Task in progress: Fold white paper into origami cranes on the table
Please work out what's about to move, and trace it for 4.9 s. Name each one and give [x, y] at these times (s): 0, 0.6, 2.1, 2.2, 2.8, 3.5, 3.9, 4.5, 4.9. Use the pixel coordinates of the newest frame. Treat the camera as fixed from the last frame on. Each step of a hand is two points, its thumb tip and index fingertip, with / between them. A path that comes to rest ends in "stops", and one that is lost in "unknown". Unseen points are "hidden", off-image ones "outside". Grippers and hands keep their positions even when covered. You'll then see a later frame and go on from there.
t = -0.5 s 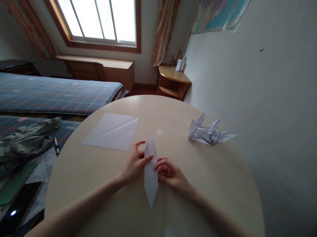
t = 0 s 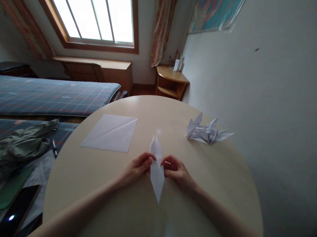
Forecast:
left hand: [153, 160]/[154, 160] [154, 170]/[154, 162] [156, 166]/[151, 168] [155, 166]/[150, 168] [158, 163]/[149, 151] [157, 160]/[154, 163] [157, 160]/[154, 162] [156, 160]/[155, 160] [157, 161]/[153, 163]
right hand: [161, 173]/[162, 166] [160, 174]/[162, 167] [159, 167]/[161, 167] [159, 165]/[162, 166] [159, 161]/[162, 151] [159, 161]/[161, 167] [160, 160]/[162, 166] [164, 156]/[167, 163] [162, 159]/[163, 164]

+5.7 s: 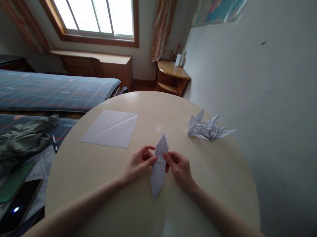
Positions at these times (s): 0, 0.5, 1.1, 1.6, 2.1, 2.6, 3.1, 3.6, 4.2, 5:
white folded paper crane: [159, 165] [158, 165] [158, 157] [157, 166] [157, 174] [159, 172] [161, 172] [161, 173] [160, 163] [159, 154]
left hand: [159, 156]/[156, 150] [159, 159]/[154, 162] [158, 162]/[157, 163] [154, 154]/[153, 159] [153, 155]/[148, 153] [152, 153]/[153, 153] [158, 165]/[157, 163] [159, 166]/[156, 164] [159, 167]/[152, 168] [158, 161]/[152, 166]
right hand: [163, 154]/[163, 160] [160, 158]/[163, 167] [162, 166]/[164, 174] [172, 167]/[161, 166] [161, 167]/[160, 162] [164, 162]/[163, 161] [165, 164]/[164, 161] [162, 166]/[162, 163] [162, 167]/[163, 167] [161, 160]/[165, 166]

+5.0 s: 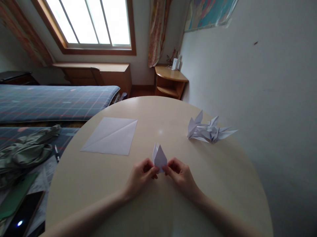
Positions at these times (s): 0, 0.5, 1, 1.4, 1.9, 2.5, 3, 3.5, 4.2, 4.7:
white folded paper crane: [159, 160] [160, 160] [160, 163] [160, 166] [163, 165] [164, 166] [163, 166] [164, 163] [164, 158] [165, 157]
left hand: [159, 167]/[153, 172] [159, 168]/[158, 163] [158, 166]/[160, 169] [158, 167]/[158, 173] [162, 170]/[159, 173] [162, 176]/[161, 183] [159, 167]/[158, 180] [161, 173]/[158, 169] [160, 171]/[162, 157] [157, 165]/[163, 159]
right hand: [162, 166]/[167, 172] [163, 166]/[162, 163] [160, 169]/[165, 171] [162, 168]/[164, 174] [165, 165]/[169, 170] [168, 169]/[166, 168] [166, 164]/[168, 170] [165, 165]/[166, 167] [163, 167]/[159, 162] [162, 164]/[160, 162]

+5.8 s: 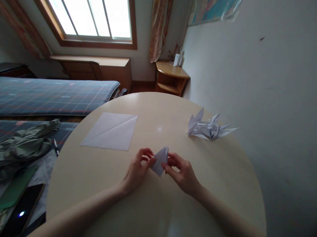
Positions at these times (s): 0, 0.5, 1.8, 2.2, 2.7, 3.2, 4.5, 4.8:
white folded paper crane: [160, 161] [161, 165] [161, 176] [159, 170] [161, 161] [162, 170] [160, 163] [162, 163]
left hand: [154, 158]/[152, 154] [159, 165]/[161, 166] [159, 176]/[156, 187] [159, 165]/[156, 176] [152, 156]/[154, 161] [158, 166]/[158, 170] [152, 156]/[153, 157] [153, 157]/[154, 157]
right hand: [162, 165]/[161, 159] [157, 176]/[158, 167] [167, 177]/[170, 184] [164, 169]/[163, 173] [171, 162]/[173, 163] [163, 172]/[164, 177] [174, 170]/[175, 173] [179, 171]/[177, 174]

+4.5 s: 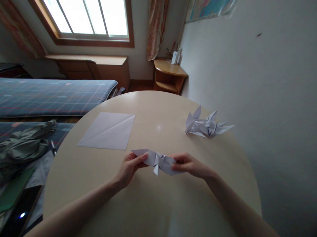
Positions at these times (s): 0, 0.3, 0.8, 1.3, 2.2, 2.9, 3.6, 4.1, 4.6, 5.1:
white folded paper crane: [158, 162] [159, 162] [162, 168] [158, 166] [155, 181] [160, 179] [157, 184] [159, 184] [165, 180] [165, 184]
left hand: [150, 154]/[151, 156] [150, 156]/[152, 156] [153, 160]/[155, 160] [152, 156]/[150, 155] [152, 156]/[153, 152] [156, 168]/[149, 174] [157, 164]/[152, 173] [152, 160]/[152, 170] [150, 165]/[155, 160] [152, 179]/[156, 167]
right hand: [171, 168]/[172, 171] [176, 169]/[175, 172] [169, 171]/[166, 174] [164, 171]/[163, 175] [159, 169]/[163, 173] [162, 161]/[166, 167] [160, 167]/[165, 174] [155, 179]/[156, 178] [159, 175]/[162, 176] [160, 180]/[163, 180]

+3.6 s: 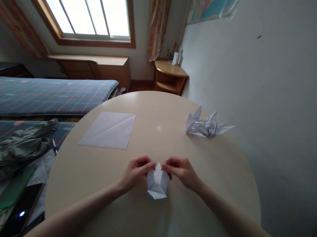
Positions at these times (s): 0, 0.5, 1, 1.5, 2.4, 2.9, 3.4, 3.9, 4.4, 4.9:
white folded paper crane: [158, 182] [159, 183] [165, 179] [165, 183] [164, 182] [163, 180] [164, 174] [166, 168] [165, 168] [161, 163]
left hand: [157, 163]/[152, 172] [153, 159]/[152, 169] [151, 164]/[155, 159] [153, 178]/[157, 166] [152, 170]/[153, 173] [151, 170]/[151, 176] [154, 171]/[156, 173] [161, 172]/[159, 168] [156, 168]/[157, 170] [147, 161]/[151, 167]
right hand: [160, 166]/[165, 173] [155, 178]/[156, 177] [159, 174]/[162, 175] [160, 178]/[163, 179] [155, 181]/[156, 176] [155, 177]/[154, 172] [155, 169]/[156, 168] [161, 162]/[162, 166] [161, 164]/[159, 166] [166, 158]/[169, 160]

